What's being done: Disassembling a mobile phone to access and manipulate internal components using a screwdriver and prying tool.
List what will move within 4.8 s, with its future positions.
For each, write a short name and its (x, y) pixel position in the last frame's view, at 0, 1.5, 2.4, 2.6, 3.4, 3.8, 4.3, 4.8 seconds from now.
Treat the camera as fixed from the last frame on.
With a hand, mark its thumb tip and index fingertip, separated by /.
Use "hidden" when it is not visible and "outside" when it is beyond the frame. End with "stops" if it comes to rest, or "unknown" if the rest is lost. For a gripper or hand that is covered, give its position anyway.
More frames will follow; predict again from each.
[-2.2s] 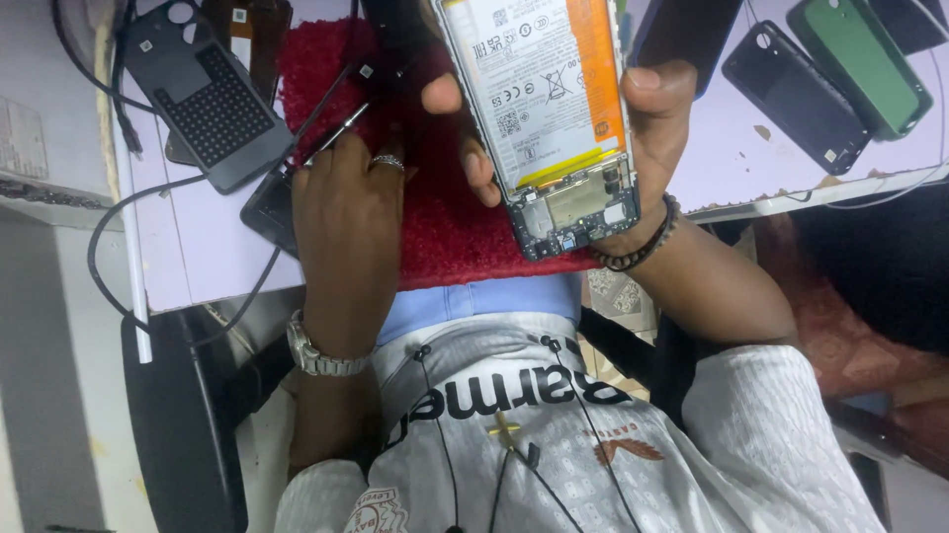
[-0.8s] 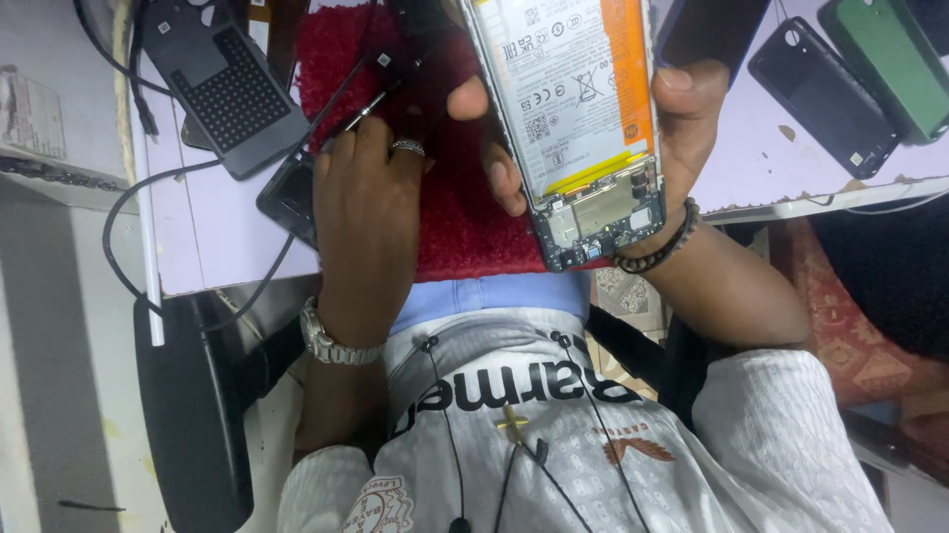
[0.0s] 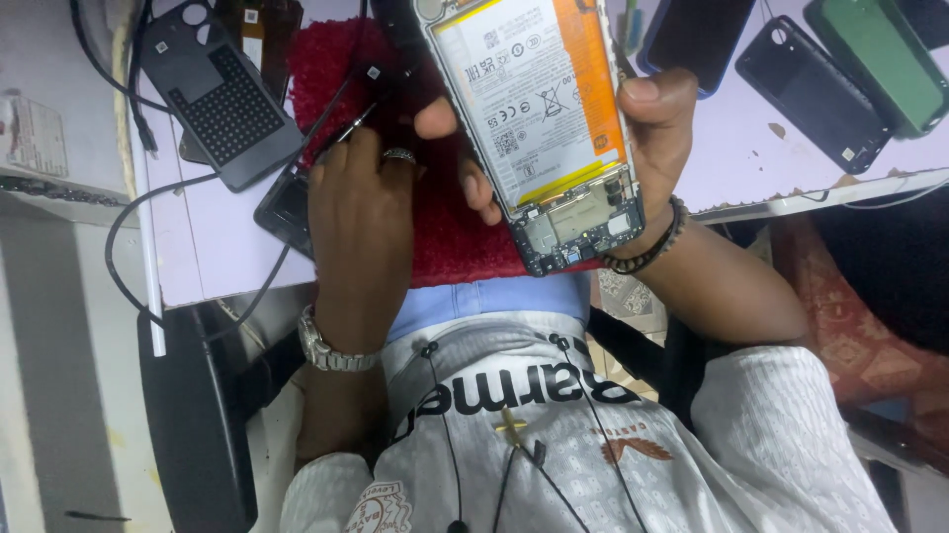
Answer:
opened phone with exposed battery: (531, 107) (502, 147) (468, 157) (445, 142) (458, 145) (460, 147) (476, 157) (486, 166)
left hand: (398, 161)/(395, 190) (361, 147)/(339, 121) (452, 177)/(349, 133) (446, 188)/(335, 135) (449, 190)/(339, 148) (452, 196)/(340, 160) (500, 274)/(380, 175) (471, 234)/(454, 187)
right hand: (631, 91)/(465, 48) (544, 141)/(434, 131) (579, 32)/(464, 95) (611, 19)/(445, 68) (608, 66)/(484, 135) (608, 88)/(492, 145) (512, 153)/(498, 130) (517, 131)/(509, 93)

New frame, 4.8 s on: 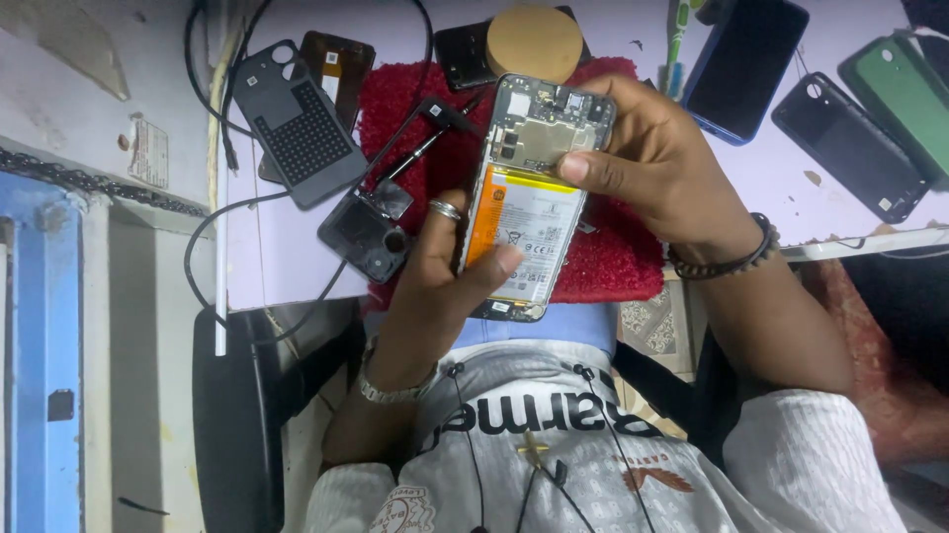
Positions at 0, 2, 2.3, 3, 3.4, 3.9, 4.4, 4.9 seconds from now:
opened phone with exposed battery: (534, 195) hidden (647, 163) (621, 167) (625, 169) (549, 227) (522, 198) (522, 199)
dark phone midframe with gold contacts: (405, 187) (405, 187) (405, 187) (446, 192) (456, 199) (438, 184) (442, 174) (436, 176)
left hand: (516, 256)/(501, 214) (420, 261)/(320, 225) (408, 257)/(302, 212) (323, 205)/(377, 234) (349, 210)/(390, 222) (374, 230)/(374, 232) (381, 218)/(343, 158) (384, 218)/(359, 170)

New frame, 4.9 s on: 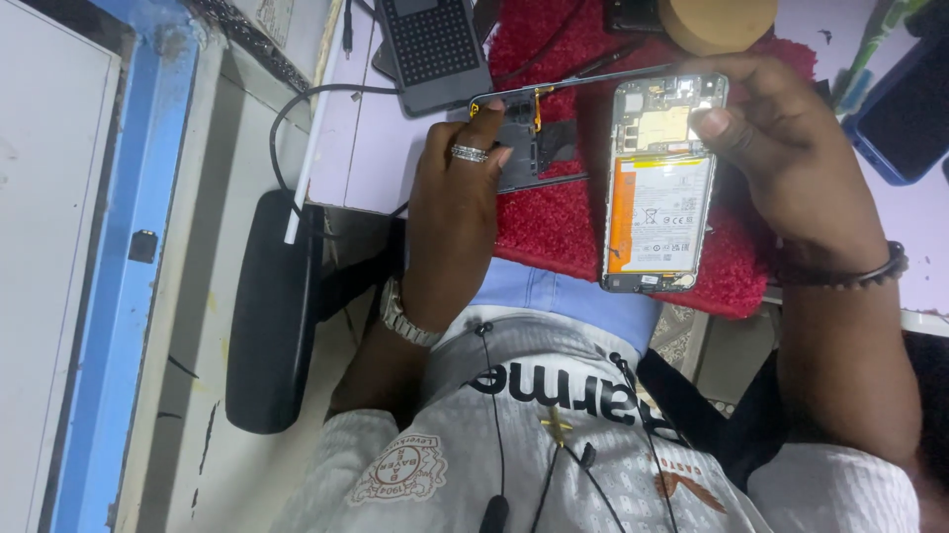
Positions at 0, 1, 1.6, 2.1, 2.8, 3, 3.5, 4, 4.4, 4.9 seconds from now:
opened phone with exposed battery: (663, 182) (660, 189) (662, 188) (657, 188) (647, 204) (645, 206) (756, 235) (762, 126) (753, 157) (665, 258)
dark phone midframe with gold contacts: (575, 130) (578, 137) (579, 136) (581, 134) (579, 144) (576, 149) (566, 147) (561, 146) (580, 152) (580, 152)
left hand: (503, 161)/(500, 101) (504, 153)/(495, 142) (511, 155)/(494, 139) (500, 153)/(501, 140) (491, 149)/(492, 134) (489, 148)/(490, 138) (513, 155)/(518, 144) (590, 216)/(552, 237) (594, 210)/(583, 151) (625, 311)/(640, 208)
right hand: (698, 119)/(687, 75) (696, 128)/(688, 80) (696, 129)/(689, 81) (695, 130)/(687, 80) (701, 167)/(685, 105) (699, 168)/(679, 106) (768, 284)/(844, 257) (791, 245)/(778, 233) (851, 249)/(822, 233) (739, 228)/(763, 203)

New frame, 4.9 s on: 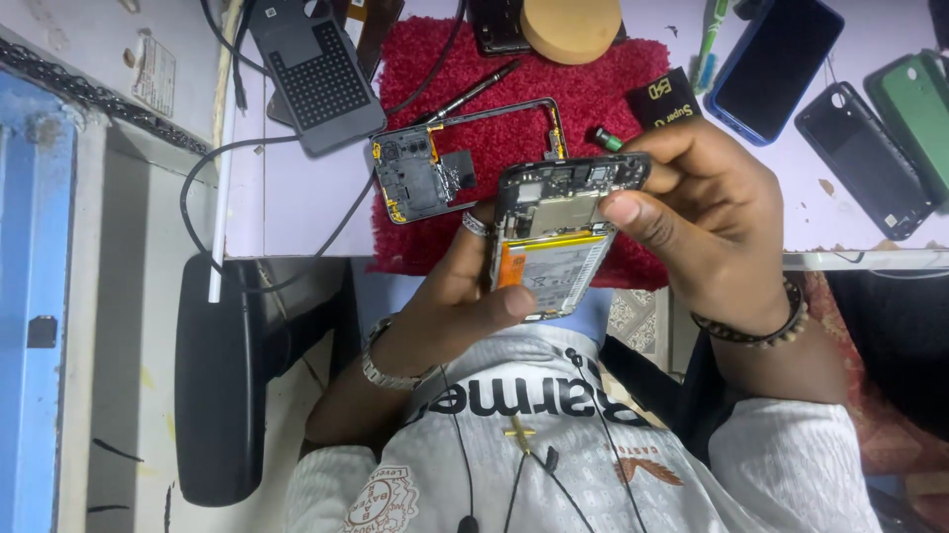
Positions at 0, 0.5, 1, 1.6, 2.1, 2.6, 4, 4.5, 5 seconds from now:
opened phone with exposed battery: (555, 240) (544, 234) (530, 194) (503, 185) (521, 230) (520, 232) (541, 257) (537, 269) (530, 271)
small metal prying blade: hidden hidden (601, 194) (601, 194) (593, 197) hidden hidden (545, 209) (533, 207)
left hand: (526, 295)/(532, 200) (485, 266)/(589, 250) (465, 186)/(582, 197) (441, 195)/(542, 184) (473, 229)/(557, 202) (477, 207)/(566, 207) (530, 236)/(559, 218) (536, 281)/(553, 254) (529, 280)/(537, 258)
right hand: (606, 200)/(622, 175) (607, 181)/(598, 170) (657, 152)/(667, 99) (635, 269)/(655, 214) (608, 194)/(631, 200) (597, 227)/(627, 235) (637, 177)/(622, 181) (561, 215)/(556, 211) (555, 216)/(553, 217)

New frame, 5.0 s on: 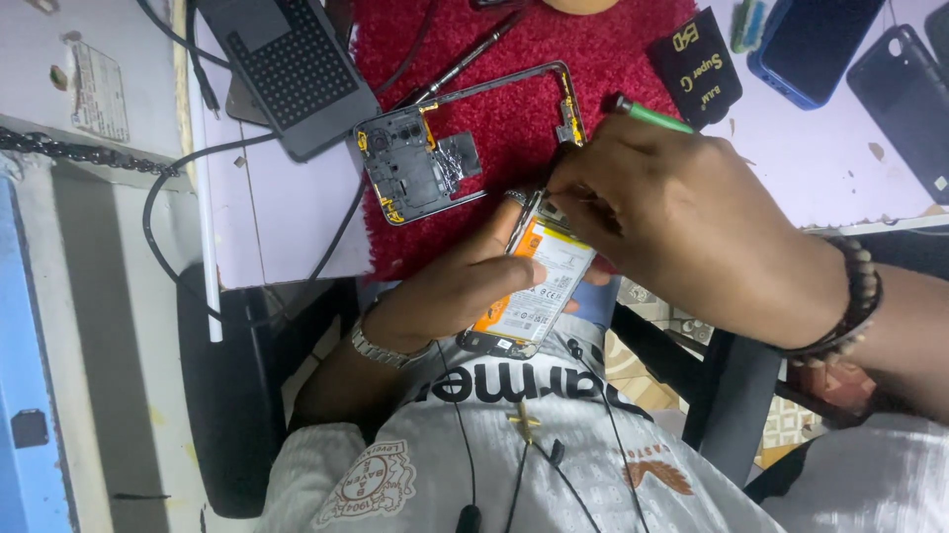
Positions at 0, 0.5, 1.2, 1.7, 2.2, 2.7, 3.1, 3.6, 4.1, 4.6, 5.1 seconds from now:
opened phone with exposed battery: (540, 259) (540, 260) (542, 256) (541, 253) (542, 252) (477, 252) (425, 230) (519, 261) (519, 261) (521, 264) (519, 252)
small metal prying blade: (544, 194) (545, 192) (565, 176) (561, 181) (558, 185) (616, 173) (562, 197) (514, 231) hidden hidden hidden
left hand: (539, 270)/(547, 244) (542, 274)/(567, 237) (545, 271)/(574, 213) (539, 267)/(554, 232) (540, 266)/(551, 232) (465, 279)/(484, 189) (429, 268)/(427, 172) (513, 275)/(508, 255) (517, 278)/(533, 223) (515, 278)/(533, 235) (513, 271)/(537, 215)
right hand: (569, 201)/(567, 203) (563, 198)/(562, 188) (586, 182)/(578, 171) (566, 202)/(559, 185) (566, 194)/(569, 182) (634, 182)/(629, 177) (583, 203)/(572, 194) (528, 247)/(532, 219) (521, 234)/(542, 226) (518, 230)/(528, 213) (549, 194)/(562, 183)

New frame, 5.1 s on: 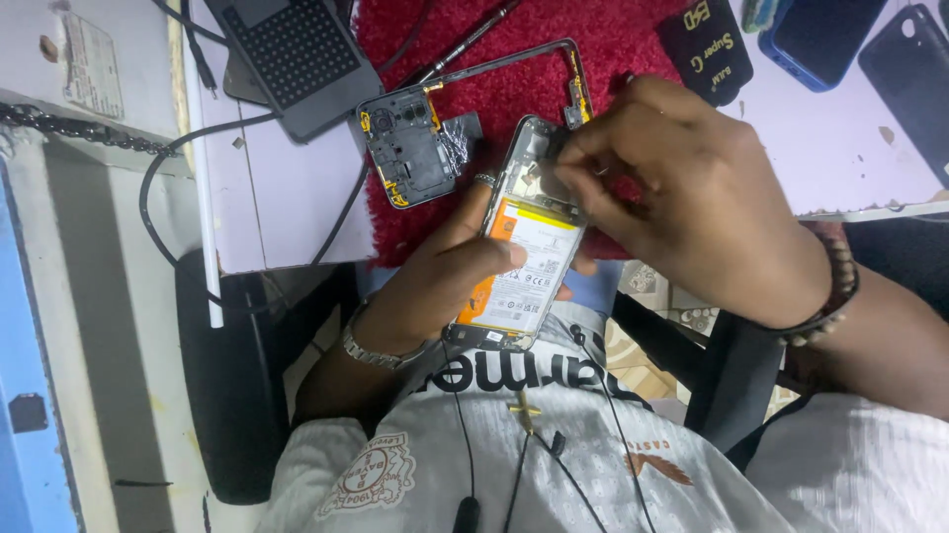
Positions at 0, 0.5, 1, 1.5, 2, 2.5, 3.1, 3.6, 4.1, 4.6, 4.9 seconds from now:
opened phone with exposed battery: (526, 237) (524, 242) (516, 213) (512, 203) (510, 208) (541, 229) (542, 243) stops
small metal prying blade: hidden hidden hidden hidden hidden hidden (573, 227) (570, 226) (567, 222) (566, 229) (598, 220)
left hand: (521, 256)/(545, 200) (522, 254)/(553, 190) (508, 226)/(559, 168) (497, 224)/(545, 143) (505, 225)/(535, 151) (537, 259)/(561, 192) (529, 265)/(547, 204) (532, 261)/(550, 208) (530, 261)/(547, 192) (535, 267)/(546, 204) (534, 263)/(550, 199)
right hand: (560, 175)/(574, 163) (556, 205)/(544, 177) (671, 184)/(682, 185) (562, 355)/(589, 340) (588, 363)/(591, 346) (622, 297)/(617, 281) (586, 239)/(595, 230) (583, 235)/(592, 228) (582, 231)/(589, 221) (577, 237)/(592, 232) (612, 233)/(623, 217)

